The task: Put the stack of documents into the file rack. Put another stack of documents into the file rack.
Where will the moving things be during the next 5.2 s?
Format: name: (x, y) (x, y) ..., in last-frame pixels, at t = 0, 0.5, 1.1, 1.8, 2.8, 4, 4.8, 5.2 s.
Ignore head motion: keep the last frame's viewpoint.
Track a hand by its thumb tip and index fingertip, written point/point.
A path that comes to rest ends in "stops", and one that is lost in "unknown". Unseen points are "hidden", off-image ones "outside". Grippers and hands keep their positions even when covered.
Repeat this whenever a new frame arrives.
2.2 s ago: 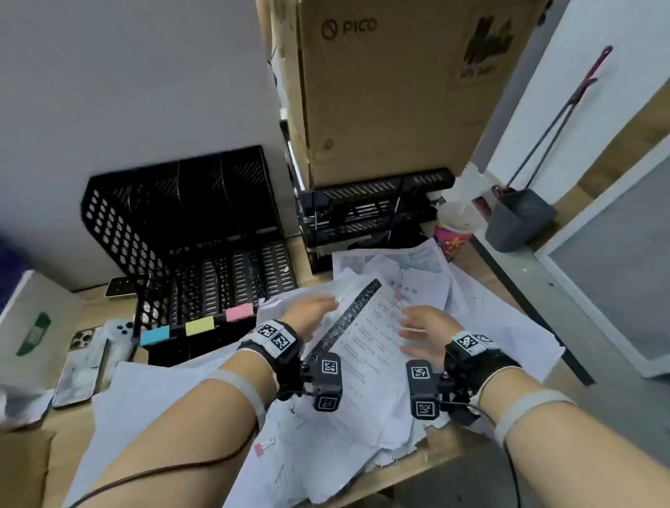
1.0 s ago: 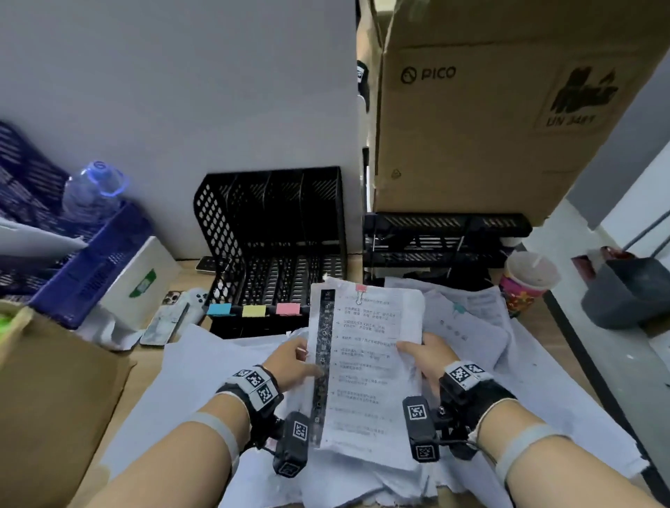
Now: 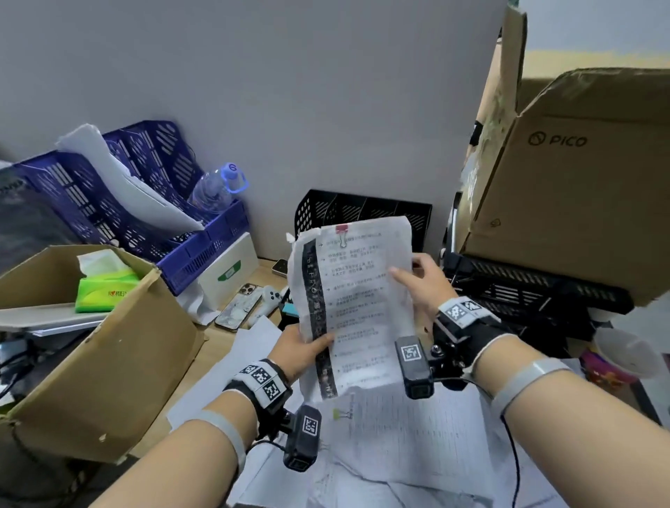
pink-clipped documents with black stripe: (354, 306) (369, 243) (379, 252) (374, 282) stops
yellow-clipped documents with table: (414, 440) (414, 440) (414, 440) (401, 413) (374, 415) (341, 232) (344, 270) (340, 282)
blue-clipped documents with gray text blocks: hidden hidden hidden hidden hidden (384, 374) (384, 374) (426, 413)
left hand: (335, 336)/(336, 323) (331, 283)/(341, 258) (359, 284)/(362, 281) (340, 408)/(332, 401) (322, 371)/(318, 364) (309, 279)/(316, 251) (351, 300)/(337, 304) (399, 422)/(388, 402)
right hand: (391, 269)/(398, 263) (356, 203)/(367, 211) (367, 240)/(373, 244) (384, 411)/(381, 413) (410, 367)/(405, 374) (342, 206)/(341, 205) (367, 278)/(370, 270) (448, 423)/(443, 427)

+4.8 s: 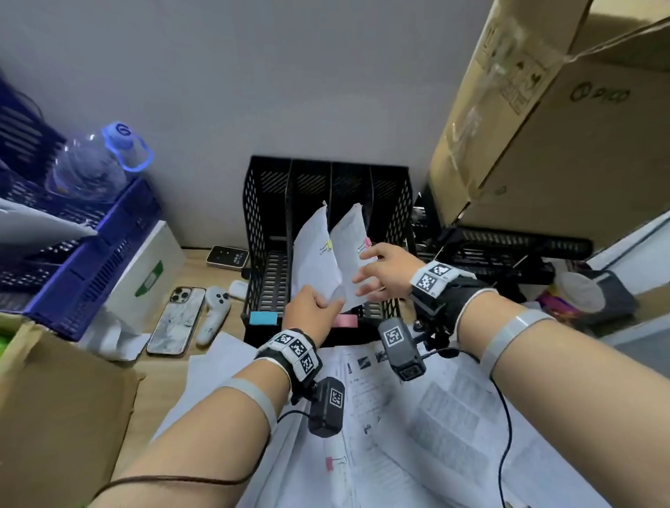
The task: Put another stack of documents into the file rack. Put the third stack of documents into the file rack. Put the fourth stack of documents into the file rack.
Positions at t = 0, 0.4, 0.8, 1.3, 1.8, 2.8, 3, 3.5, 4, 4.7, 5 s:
yellow-clipped documents with table: (315, 257) (313, 270) stops
blue-clipped documents with gray text blocks: (450, 424) (471, 422) (499, 431) (448, 463) (378, 474) (274, 252) (274, 233) (265, 211) (274, 214) (270, 260) (270, 260)
yellow-clipped documents with text lines: (428, 388) (428, 388) (428, 388) (428, 388) (428, 388) (428, 388) (428, 388) (428, 388) (428, 388) (428, 388) (482, 399)
left hand: (342, 298)/(325, 307) (412, 413)/(391, 392) (402, 417)/(408, 415) (357, 473)/(354, 463) (299, 443)/(300, 432) (256, 328)/(258, 271) (255, 311)/(265, 260) (248, 293)/(240, 250) (269, 265)/(271, 265) (376, 344)/(376, 358) (423, 386)/(412, 389)
right hand: (364, 272)/(361, 260) (464, 405)/(458, 409) (502, 420)/(505, 401) (463, 417)/(444, 404) (393, 397)/(397, 373) (287, 227)/(282, 190) (289, 214)/(279, 179) (280, 197)/(256, 167) (254, 232)/(260, 235) (419, 334)/(413, 338) (476, 405)/(465, 395)

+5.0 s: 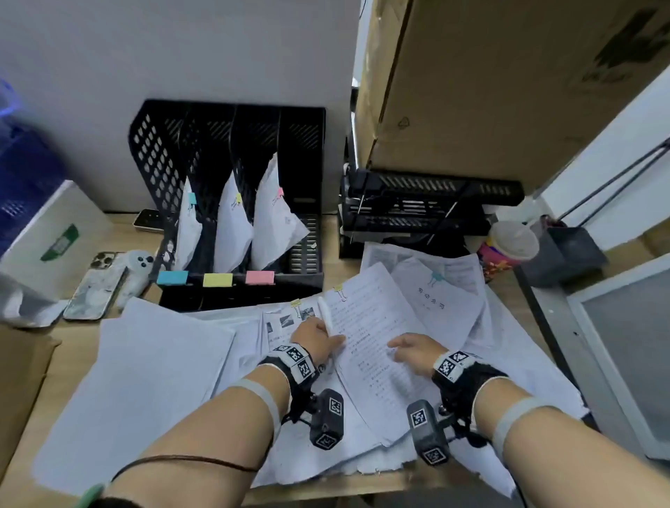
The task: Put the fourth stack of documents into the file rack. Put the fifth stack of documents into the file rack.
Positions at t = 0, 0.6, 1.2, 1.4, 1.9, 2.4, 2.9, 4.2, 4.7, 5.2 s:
yellow-clipped documents with table: (231, 227) (231, 227) (231, 227) (231, 227) (231, 227) (203, 194) (202, 190) (228, 227) stops
yellow-clipped documents with text lines: (377, 346) (350, 365) (301, 385) (294, 377) (340, 204) (227, 181) (219, 178) (239, 222) stops
blue-clipped documents with title page: (440, 302) (440, 302) (440, 302) (440, 302) hidden hidden hidden (407, 340) (384, 347) (305, 386)
left hand: (344, 339)/(330, 343) (301, 334)/(305, 346) (225, 326)/(241, 340) (257, 307)/(264, 313) (257, 265)/(268, 250) (195, 246)/(193, 215) (186, 244)/(184, 208) (358, 347)/(346, 340) (334, 413)/(346, 393) (255, 373)/(254, 363)
right hand: (394, 355)/(388, 347) (381, 326)/(380, 316) (320, 328)/(343, 295) (243, 372)/(271, 332) (335, 239)/(333, 241) (228, 217)/(229, 205) (200, 185)/(210, 200) (431, 384)/(456, 369) (439, 370)/(433, 364) (362, 373)/(353, 373)

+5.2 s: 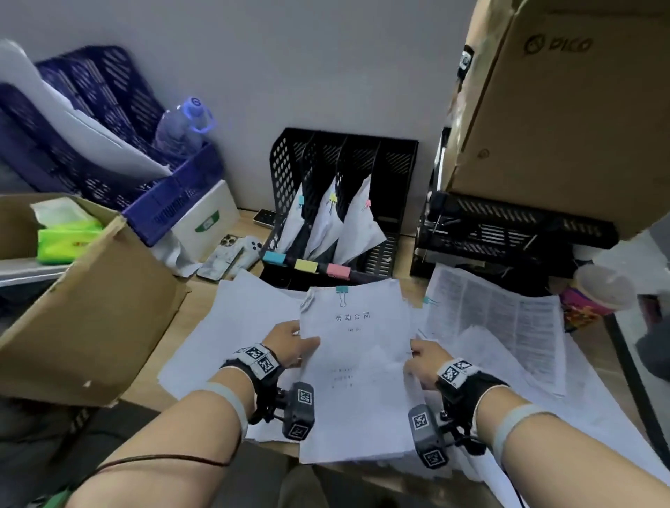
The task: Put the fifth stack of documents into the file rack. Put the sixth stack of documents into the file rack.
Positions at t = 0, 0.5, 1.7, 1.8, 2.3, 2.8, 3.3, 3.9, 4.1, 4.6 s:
blue-clipped documents with gray text blocks: (292, 222) (292, 222) (280, 199) (268, 204) (281, 192) (290, 212) stops
blue-clipped documents with title page: (356, 372) (314, 344) (307, 192) (294, 187) (295, 191) (300, 214) stops
yellow-clipped documents with pictures: (357, 335) (357, 335) (357, 335) (357, 335) (357, 335) (357, 335) (357, 335) (361, 370) (357, 369) (335, 350)
left hand: (319, 340)/(319, 334) (276, 321)/(278, 315) (261, 230)/(268, 210) (255, 225)/(267, 209) (258, 222)/(264, 199) (265, 232)/(276, 218) (323, 310)/(319, 311) (327, 334)/(335, 331) (318, 326)/(326, 331) (297, 308)/(301, 307)
right hand: (408, 368)/(401, 367) (364, 328)/(369, 321) (295, 209)/(298, 203) (286, 203)/(290, 190) (288, 187)/(285, 195) (284, 218)/(283, 225) (383, 309)/(376, 313) (402, 365)/(417, 352) (395, 355)/(401, 344) (374, 322)/(392, 310)

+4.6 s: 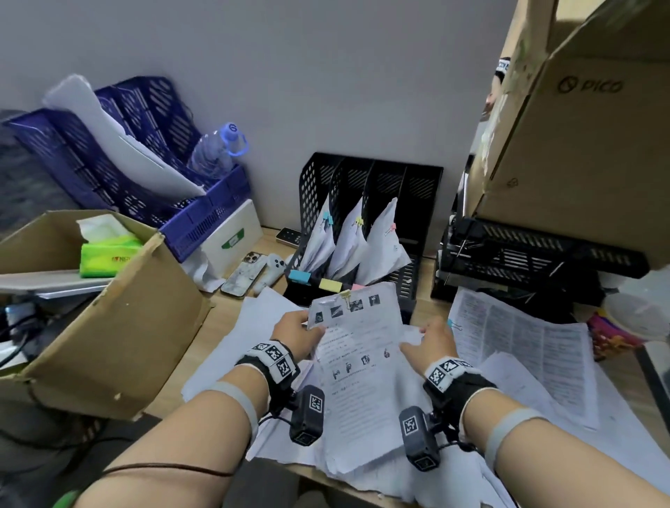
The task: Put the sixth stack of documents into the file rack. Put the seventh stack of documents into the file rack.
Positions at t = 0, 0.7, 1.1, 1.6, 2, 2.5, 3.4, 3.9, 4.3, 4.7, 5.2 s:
yellow-clipped documents with table: (344, 246) (344, 246) (344, 246) (334, 227) (337, 220) (341, 236) stops
yellow-clipped documents with text lines: (355, 248) (355, 248) (355, 248) (338, 233) (343, 224) (348, 237) stops
yellow-clipped documents with pictures: (363, 372) (441, 269) (455, 186) (359, 218) (360, 199) (351, 225) (354, 244) stops
pink-clipped worn documents: (347, 400) (347, 400) (347, 400) (347, 400) (347, 400) (347, 400) (347, 400) (425, 419) (426, 382) (406, 399) (415, 338)
left hand: (326, 328)/(330, 327) (397, 266)/(397, 263) (371, 266)/(376, 241) (327, 248)/(321, 219) (323, 254)/(319, 218) (328, 250)/(326, 218) (432, 382)/(439, 370) (377, 365)/(372, 349) (370, 377)/(366, 368) (365, 353)/(365, 353) (388, 302)/(388, 310)
right hand: (401, 345)/(419, 333) (428, 299)/(431, 286) (436, 206)/(426, 233) (353, 225)/(357, 224) (339, 217)/(342, 220) (338, 237)/(341, 241) (484, 419)/(486, 415) (478, 397)/(471, 402) (493, 402)/(496, 404) (436, 360)/(440, 331) (435, 320)/(458, 304)

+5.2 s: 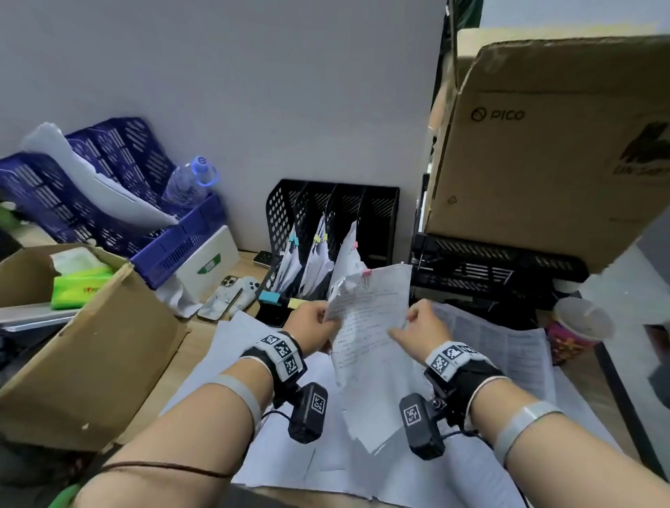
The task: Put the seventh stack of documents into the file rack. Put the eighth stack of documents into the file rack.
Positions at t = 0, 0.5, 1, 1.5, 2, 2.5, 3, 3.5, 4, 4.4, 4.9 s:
pink-clipped documents with black stripe: (347, 257) (347, 257) (338, 233) (331, 249) (344, 257) stops
pink-clipped worn documents: (372, 351) (415, 284) (362, 255) (349, 237) (350, 239) (353, 263) stops
pink-clipped documents with text lines: (480, 392) (480, 392) (480, 392) (480, 392) (480, 392) (480, 392) (480, 392) (476, 421) (457, 459) (429, 470) (369, 408)
left hand: (342, 318)/(342, 325) (377, 278)/(380, 280) (335, 278)/(327, 240) (311, 279)/(317, 243) (309, 280)/(313, 244) (333, 281)/(329, 282) (417, 398)/(411, 390) (435, 431)/(408, 408) (386, 415)/(387, 408) (360, 414)/(358, 409) (318, 378)/(315, 378)
right hand: (389, 332)/(411, 315) (397, 304)/(398, 310) (349, 271)/(345, 275) (328, 249)/(326, 252) (334, 252)/(326, 262) (340, 292)/(337, 298) (461, 428)/(464, 421) (485, 443)/(479, 433) (465, 413)/(473, 388) (441, 407)/(447, 396) (388, 343)/(382, 346)

